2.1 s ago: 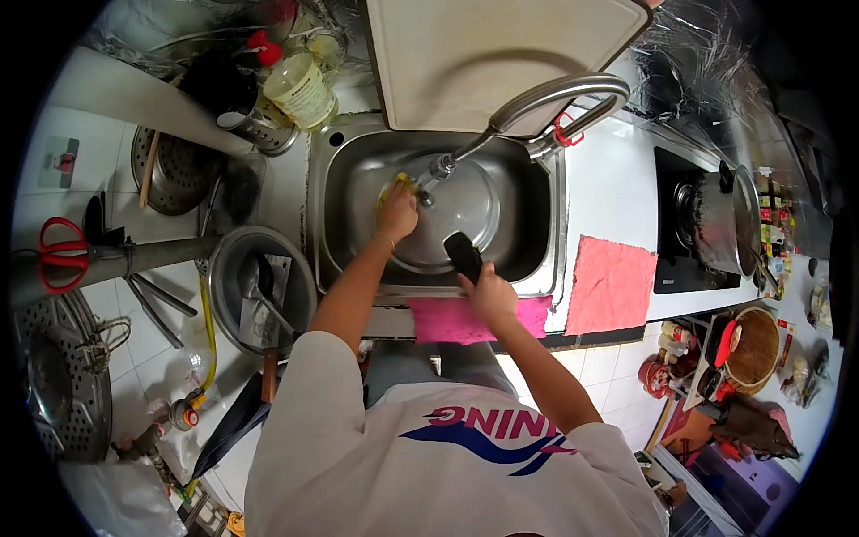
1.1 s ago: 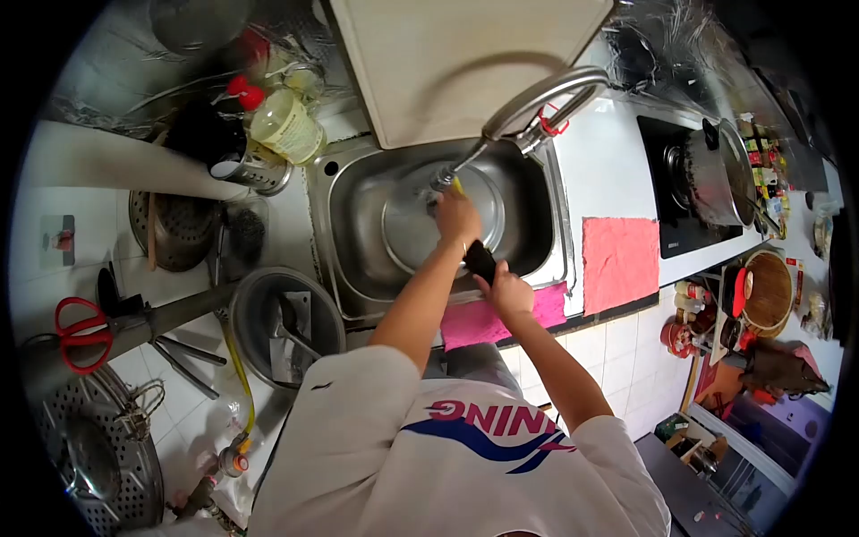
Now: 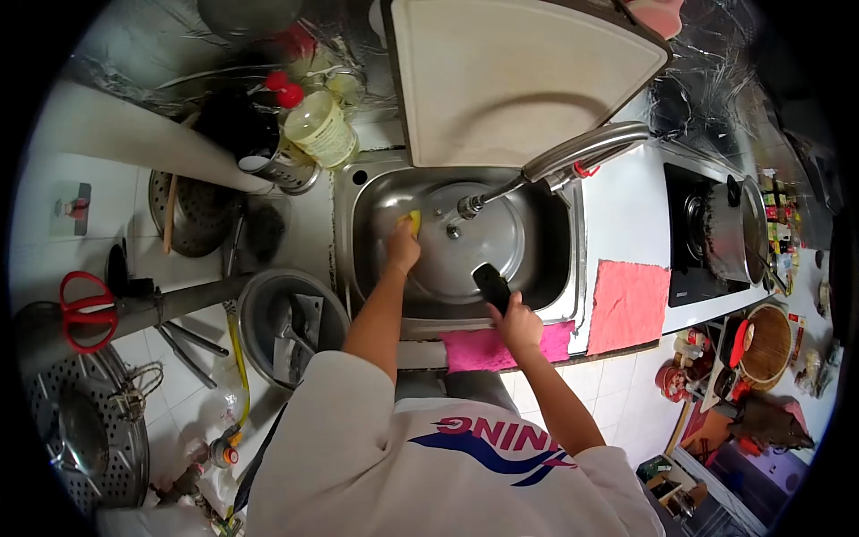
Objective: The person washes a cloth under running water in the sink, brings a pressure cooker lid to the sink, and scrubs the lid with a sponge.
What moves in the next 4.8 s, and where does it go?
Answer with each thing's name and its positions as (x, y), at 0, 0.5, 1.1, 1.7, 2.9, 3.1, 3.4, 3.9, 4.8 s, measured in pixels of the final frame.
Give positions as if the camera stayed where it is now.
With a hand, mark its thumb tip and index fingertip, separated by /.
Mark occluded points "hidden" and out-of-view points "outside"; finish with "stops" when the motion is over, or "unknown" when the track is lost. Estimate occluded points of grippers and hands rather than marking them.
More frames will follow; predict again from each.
yellow and blue sponge: (412, 223) (395, 251) (403, 225) (368, 191) (398, 231) (499, 260) (499, 208) (521, 252) (515, 252)
left hand: (412, 232)/(414, 218) (386, 228)/(391, 233) (396, 199)/(402, 217) (355, 175)/(370, 162) (373, 221)/(396, 205) (499, 266)/(499, 247) (506, 217)/(499, 200) (518, 259)/(522, 241) (509, 258)/(515, 246)
right hand: (490, 306)/(515, 306) (488, 311)/(513, 307) (504, 302)/(526, 299) (353, 166)/(337, 151) (511, 241)/(498, 248) (519, 289)/(535, 268) (514, 300)/(527, 276) stops

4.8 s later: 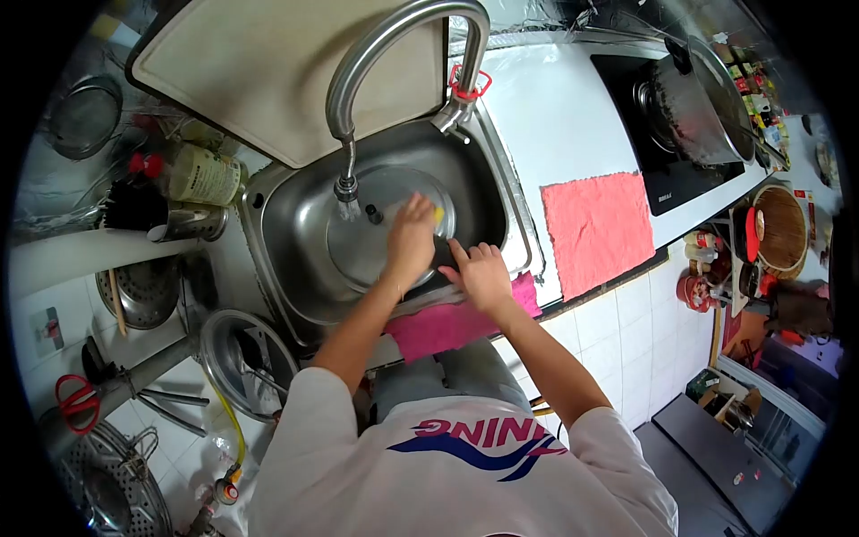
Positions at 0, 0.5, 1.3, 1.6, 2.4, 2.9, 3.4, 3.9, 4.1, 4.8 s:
yellow and blue sponge: (432, 213) (425, 202) (435, 194) (428, 171) (426, 180) (415, 183) (420, 210) (383, 237) (393, 237) (393, 263)
left hand: (426, 223)/(430, 206) (419, 209)/(420, 193) (434, 196)/(437, 188) (435, 178)/(436, 173) (421, 189)/(426, 172) (417, 195)/(410, 173) (411, 218)/(408, 194) (404, 248)/(380, 227) (402, 253)/(387, 228) (393, 272)/(388, 266)

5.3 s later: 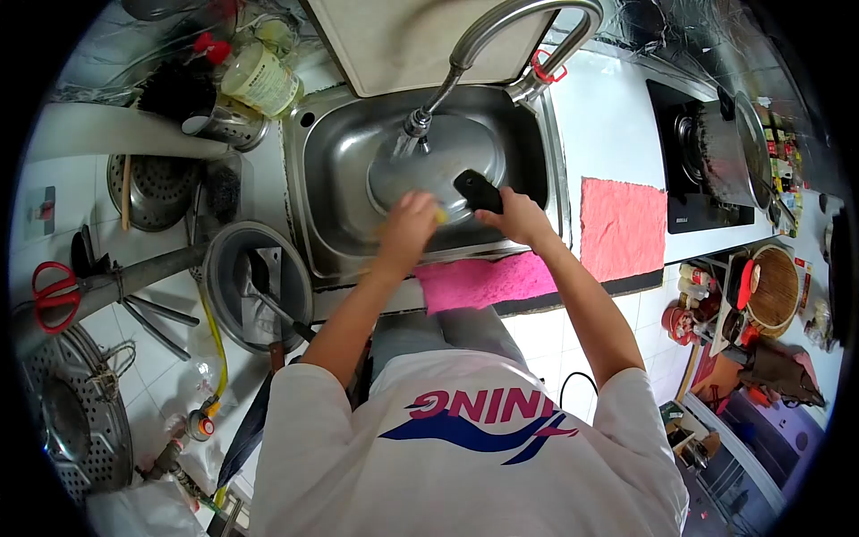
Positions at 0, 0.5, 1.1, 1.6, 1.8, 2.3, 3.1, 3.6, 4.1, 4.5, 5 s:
metal pressure cooker lid with black handle: (436, 170) (442, 170) (451, 174) (454, 170) (451, 175) (456, 173) stops
yellow and blue sponge: (436, 215) (390, 192) (401, 194) (389, 159) (433, 189) (443, 177) (411, 177) (419, 183) (413, 168) (407, 161) (420, 137)
left hand: (431, 222)/(434, 210) (399, 205)/(391, 194) (403, 204)/(399, 193) (389, 163)/(385, 159) (435, 194)/(422, 176) (440, 183)/(431, 165) (405, 166)/(396, 156) (414, 177)/(411, 169) (413, 177)/(414, 171) (404, 166)/(403, 161) (454, 120)/(458, 110)
right hand: (476, 215)/(503, 205) (489, 212)/(510, 212) (499, 217)/(518, 223) (501, 220)/(517, 225) (498, 226)/(517, 224) (498, 233)/(522, 219) (497, 231)/(522, 218) (497, 229)/(523, 218) (497, 230)/(524, 219) (499, 231)/(523, 214) (497, 231)/(523, 221)

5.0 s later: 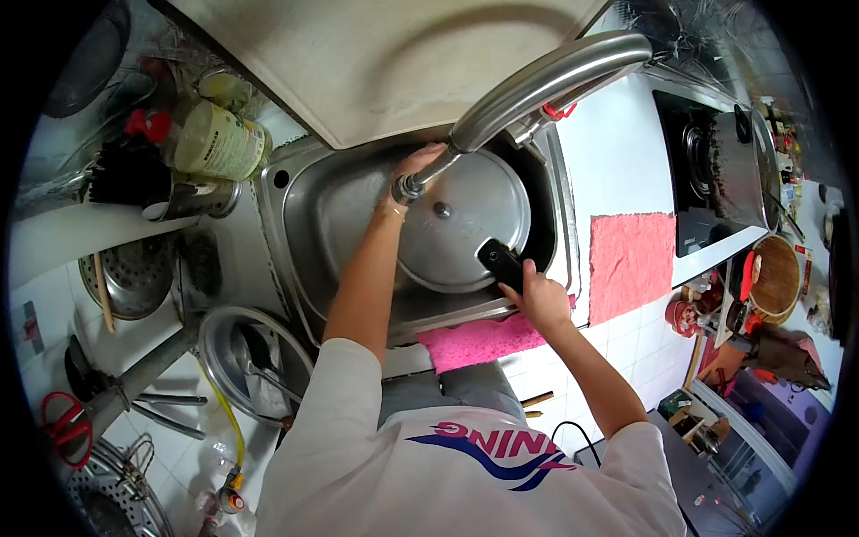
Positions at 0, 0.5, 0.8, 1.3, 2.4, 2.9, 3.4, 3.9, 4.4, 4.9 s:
metal pressure cooker lid with black handle: (459, 220) (456, 218) (456, 219) (450, 222) (444, 228) (448, 227) (448, 228) (439, 233) stops
yellow and blue sponge: (410, 179) (422, 151) (513, 177) (434, 152) (480, 188) (468, 204) (464, 216) (446, 229) stops
left hand: (448, 162)/(451, 148) (425, 160)/(420, 162) (511, 173)/(513, 174) (433, 156)/(433, 154) (475, 202)/(485, 180) (483, 218)/(489, 198) (484, 238)/(491, 213) (477, 246)/(480, 233) unknown
right hand: (503, 287)/(531, 274) (499, 285)/(527, 274) (496, 288)/(526, 278) (495, 286)/(523, 276) (491, 288)/(522, 280) (489, 287)/(521, 276) (491, 288)/(521, 285) (482, 200)/(493, 194) stops

